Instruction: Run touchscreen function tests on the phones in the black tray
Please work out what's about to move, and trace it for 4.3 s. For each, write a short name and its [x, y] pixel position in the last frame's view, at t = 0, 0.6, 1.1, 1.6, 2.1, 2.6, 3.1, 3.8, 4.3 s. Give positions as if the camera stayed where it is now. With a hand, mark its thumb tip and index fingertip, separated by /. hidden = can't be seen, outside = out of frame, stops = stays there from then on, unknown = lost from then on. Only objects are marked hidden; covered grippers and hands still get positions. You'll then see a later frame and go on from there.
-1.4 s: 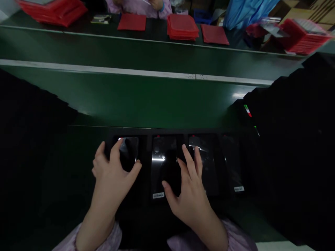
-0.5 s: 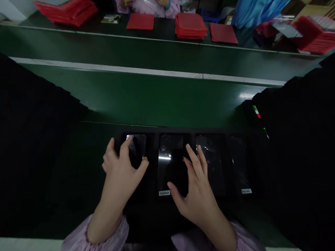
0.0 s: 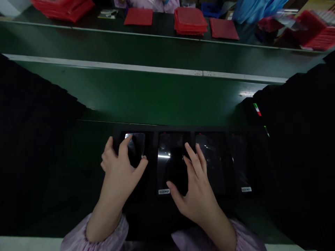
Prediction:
black smartphone: [241, 163] [241, 163] [241, 163] [241, 163] [241, 163] [241, 163] [241, 163] [254, 172] [250, 169]
left hand: [143, 153]/[127, 136] [142, 153]/[128, 136] [144, 153]/[128, 137] [142, 153]/[129, 137] [143, 153]/[128, 137] [142, 153]/[129, 137] [144, 149]/[127, 136] [224, 160]/[221, 145] [218, 162]/[213, 126]
right hand: [170, 178]/[181, 156] [170, 178]/[180, 154] [168, 179]/[179, 154] [168, 180]/[181, 152] [168, 179]/[180, 151] [169, 180]/[180, 153] [184, 175]/[188, 156] [258, 157]/[253, 155] [248, 173]/[242, 138]

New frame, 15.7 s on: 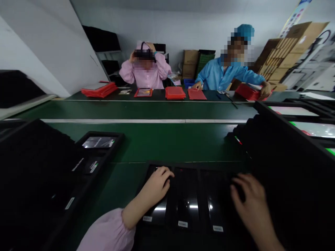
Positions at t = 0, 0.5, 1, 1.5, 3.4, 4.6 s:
black foam phone tray: [202, 201] [188, 202] stops
black smartphone: [157, 197] [162, 194] [167, 190] [172, 187] [162, 214] [163, 199]
black smartphone: [187, 197] [172, 204] [179, 184] [177, 190] [167, 213] [164, 195]
black smartphone: [217, 201] [217, 201] [217, 201] [217, 201] [177, 211] [173, 200]
black smartphone: hidden [234, 199] [234, 199] [234, 199] [226, 200] [174, 197]
right hand: [230, 188]/[229, 180] [172, 214]/[175, 187] [172, 199]/[178, 181] [172, 205]/[172, 200] [221, 190]/[223, 182] [177, 201]/[173, 186]

